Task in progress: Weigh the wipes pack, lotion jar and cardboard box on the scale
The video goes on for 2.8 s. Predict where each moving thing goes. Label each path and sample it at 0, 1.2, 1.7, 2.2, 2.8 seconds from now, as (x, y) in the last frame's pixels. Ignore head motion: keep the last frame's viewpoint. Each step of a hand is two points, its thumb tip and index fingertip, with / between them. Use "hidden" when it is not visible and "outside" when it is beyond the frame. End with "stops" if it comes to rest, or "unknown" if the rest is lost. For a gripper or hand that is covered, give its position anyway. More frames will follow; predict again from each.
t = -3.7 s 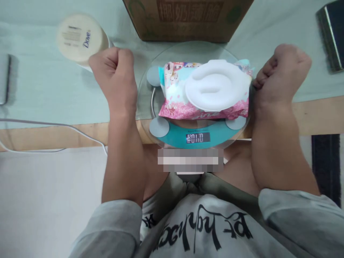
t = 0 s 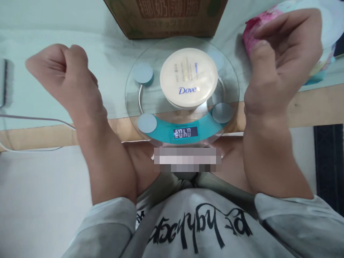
left hand: (79, 64)/(64, 75) (104, 51)/(104, 66) unknown
right hand: (259, 53)/(253, 37) (264, 48)/(258, 41) (261, 43)/(252, 42) (266, 42)/(254, 40) (264, 56)/(270, 28)

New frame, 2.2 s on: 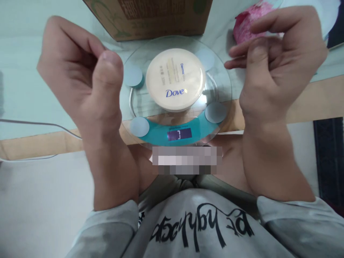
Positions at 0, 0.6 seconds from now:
left hand: (100, 85)/(100, 59) (142, 124)/(120, 43)
right hand: (255, 38)/(241, 36) (253, 53)/(256, 23)

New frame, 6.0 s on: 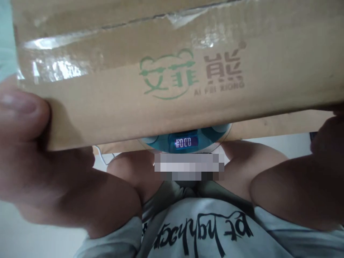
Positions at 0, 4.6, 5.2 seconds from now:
pink and blue wipes pack with white lid: hidden (203, 86) (193, 97)

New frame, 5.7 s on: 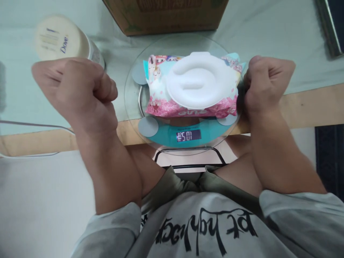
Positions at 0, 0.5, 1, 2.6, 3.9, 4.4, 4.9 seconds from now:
pink and blue wipes pack with white lid: (193, 86) (193, 86) (193, 86) (188, 85) (300, 39) (303, 49) (303, 49)
Dove lotion jar with cream lid: (67, 43) (67, 43) (67, 43) (67, 43) (63, 47) (116, 59) (65, 61)
left hand: (53, 71)/(70, 97) (102, 74)/(97, 98) (107, 77)/(102, 99) (78, 70)/(69, 103) (88, 53)/(33, 37) (132, 107)/(66, 52) (155, 122)/(137, 60)
right hand: (243, 62)/(254, 86) (243, 61)/(260, 83) (268, 70)/(247, 66) (196, 105)/(191, 51) (262, 65)/(310, 5) (225, 75)/(234, 47) (220, 74)/(227, 53)

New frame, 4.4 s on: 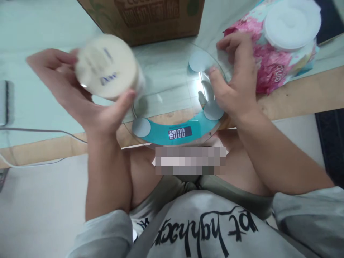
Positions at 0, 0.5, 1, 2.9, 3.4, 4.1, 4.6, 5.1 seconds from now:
pink and blue wipes pack with white lid: (275, 47) (275, 47) (275, 47) (270, 40) (268, 38) (188, 81) stops
Dove lotion jar with cream lid: (110, 70) (64, 77) stops
left hand: (126, 111)/(66, 67) (145, 122)/(126, 68) (123, 75)/(111, 89) (107, 87)/(96, 64) (114, 67)/(113, 70) (118, 82)/(104, 100) (118, 86)/(104, 98) (121, 85)/(104, 99)
right hand: (209, 75)/(213, 49) (205, 74)/(209, 55) (205, 73)/(208, 59) (261, 58)/(291, 11) (248, 47)/(288, 6) (276, 29)/(266, 54) (272, 29)/(263, 56) (284, 31)/(265, 56)

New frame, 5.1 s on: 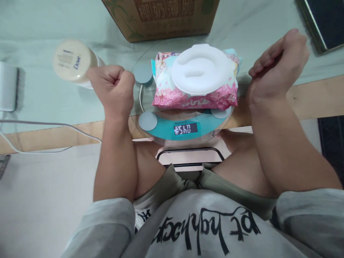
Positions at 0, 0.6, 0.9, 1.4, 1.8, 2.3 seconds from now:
left hand: (130, 78)/(113, 90) (128, 83)/(110, 90) (128, 76)/(108, 91) (162, 83)/(156, 71) (171, 88)/(155, 72) (122, 61)/(128, 64)
right hand: (297, 32)/(276, 57) (299, 30)/(279, 57) (288, 33)/(265, 56) (209, 86)/(218, 67) (210, 87)/(214, 67) (209, 103)/(216, 59)

